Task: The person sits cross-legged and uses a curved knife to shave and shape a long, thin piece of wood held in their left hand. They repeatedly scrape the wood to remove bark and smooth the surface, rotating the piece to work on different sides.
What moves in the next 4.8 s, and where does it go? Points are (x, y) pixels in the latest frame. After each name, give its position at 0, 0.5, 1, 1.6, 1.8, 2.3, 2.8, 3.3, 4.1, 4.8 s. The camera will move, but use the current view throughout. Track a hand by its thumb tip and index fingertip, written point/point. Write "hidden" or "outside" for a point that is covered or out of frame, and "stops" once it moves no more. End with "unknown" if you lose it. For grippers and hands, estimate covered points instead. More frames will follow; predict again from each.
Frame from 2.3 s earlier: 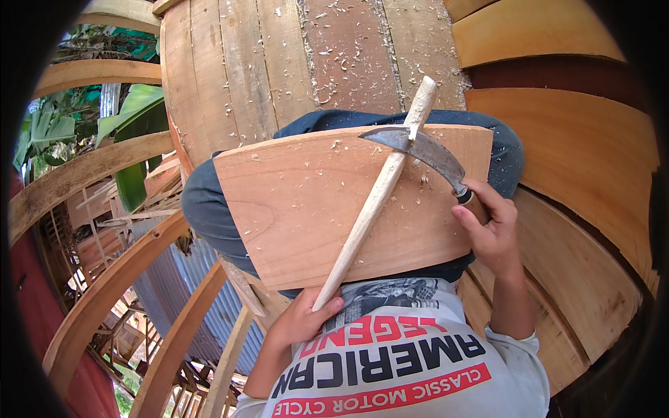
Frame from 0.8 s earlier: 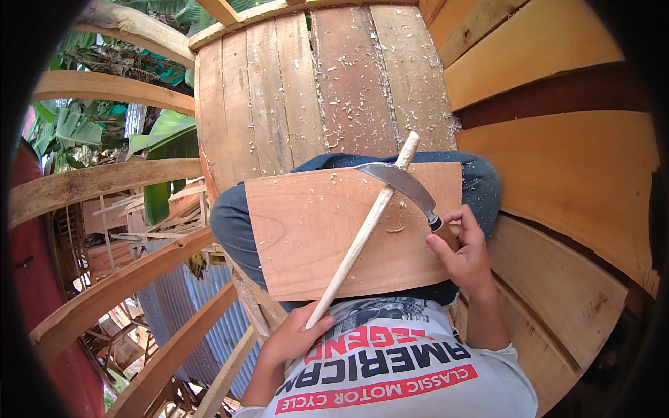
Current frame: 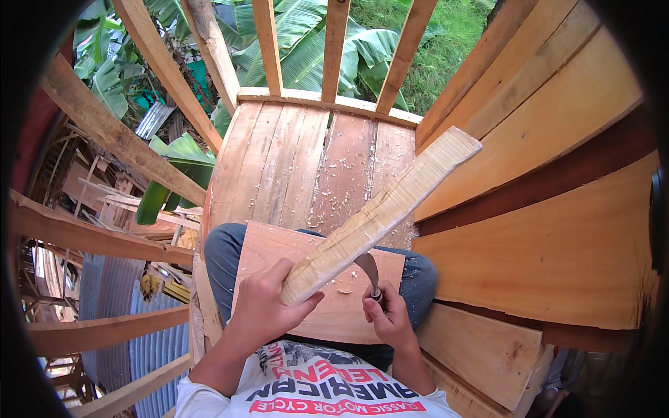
long pale wooden stick: (376, 222) (367, 219) (360, 220) (377, 230) (388, 246) (368, 243) (351, 233) (345, 255) (347, 252) (352, 254)
curved knife with wooden handle: (372, 276) (371, 259) (370, 257) (382, 262) (455, 225) (401, 268) (367, 267) (406, 209) (366, 275) (346, 295)
left hand: (317, 297)/(298, 278) (335, 313)/(314, 289) (327, 313)/(314, 285) (336, 319)/(325, 292) (342, 326)/(332, 298) (342, 316)/(339, 305) (333, 313)/(336, 300) (327, 334)/(317, 318) (334, 324)/(331, 311) (330, 337)/(333, 321)
right hand: (373, 296)/(370, 301) (364, 271)/(385, 269) (360, 265)/(386, 266) (393, 254)/(403, 263) (426, 244)/(414, 253) (401, 276)/(387, 288) (366, 278)/(379, 283) (392, 232)/(413, 244) (372, 278)/(395, 280) (351, 288)/(376, 284)

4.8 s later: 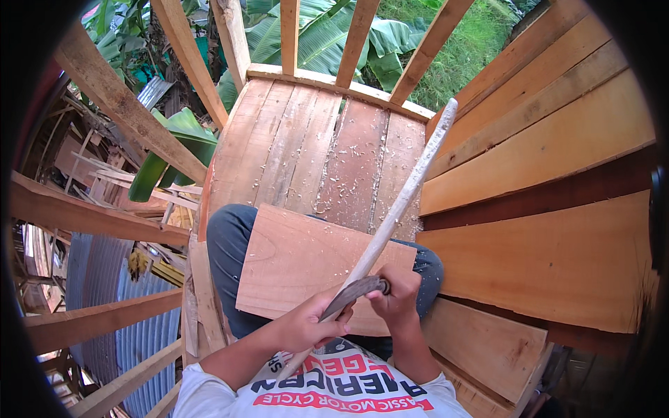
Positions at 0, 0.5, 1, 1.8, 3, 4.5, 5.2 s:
long pale wooden stick: (376, 246) (385, 259) (387, 249) (387, 230) (382, 244) (361, 253) (359, 245)
curved knife with wooden handle: (364, 286) (409, 239) (440, 213) (391, 264) (408, 252) (473, 235) (408, 240)
left hand: (349, 331)/(352, 314) (351, 334)/(354, 318) (348, 331)/(348, 314) (344, 310)/(331, 282) (337, 325)/(326, 297) (317, 335)/(308, 309) (320, 329)/(307, 304)
right hand: (373, 281)/(391, 277) (397, 260)/(407, 263) (422, 236)/(410, 255) (384, 271)/(398, 277) (404, 257)/(414, 266) (463, 237)/(455, 263) (406, 252)/(415, 267)

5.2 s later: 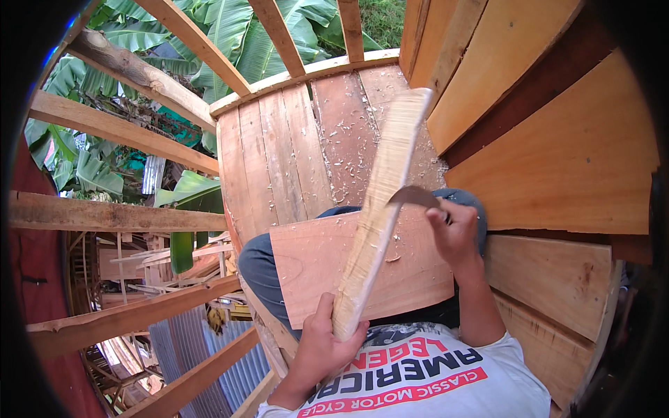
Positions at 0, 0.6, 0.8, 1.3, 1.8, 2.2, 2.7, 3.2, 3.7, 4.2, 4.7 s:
long pale wooden stick: (374, 225) (363, 221) (391, 244) (378, 235) (367, 230) (364, 231) (380, 234) (371, 228) (376, 229) stops
curved knife with wooden handle: (421, 196) (391, 252) (463, 173) (429, 185) (391, 249) (391, 238) (403, 232) (393, 223) (387, 231) (387, 238) (389, 243)
left hand: (368, 324)/(347, 304) (365, 319)/(340, 304) (372, 336)/(352, 317) (369, 331)/(350, 310) (365, 325)/(348, 304) (362, 325)/(349, 303) (369, 329)/(359, 303) (364, 324)/(354, 305) (365, 328)/(357, 308) stops
right hand: (422, 211)/(444, 219) (398, 249)/(429, 243) (452, 190)/(465, 208) (424, 207)/(441, 211) (388, 262)/(423, 248) (386, 259)/(416, 251) (394, 247)/(417, 242) (393, 235)/(414, 229) (399, 226)/(414, 229) (396, 237)/(414, 235) (403, 237)/(424, 237)

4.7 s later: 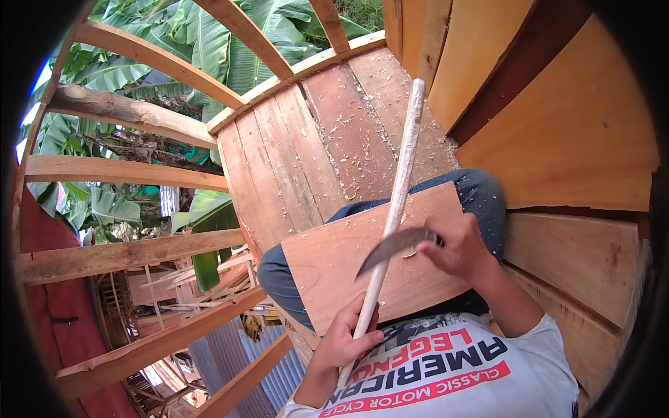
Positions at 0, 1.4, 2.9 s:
long pale wooden stick: (391, 227) (400, 231) (370, 199)
curved knife with wooden handle: (402, 239) (398, 269) (450, 198)
left hand: (387, 333)/(377, 313) (387, 334)/(379, 311) (393, 290)/(367, 264)
right hand: (416, 232)/(439, 228) (415, 242)/(435, 237) (437, 221)/(442, 238)

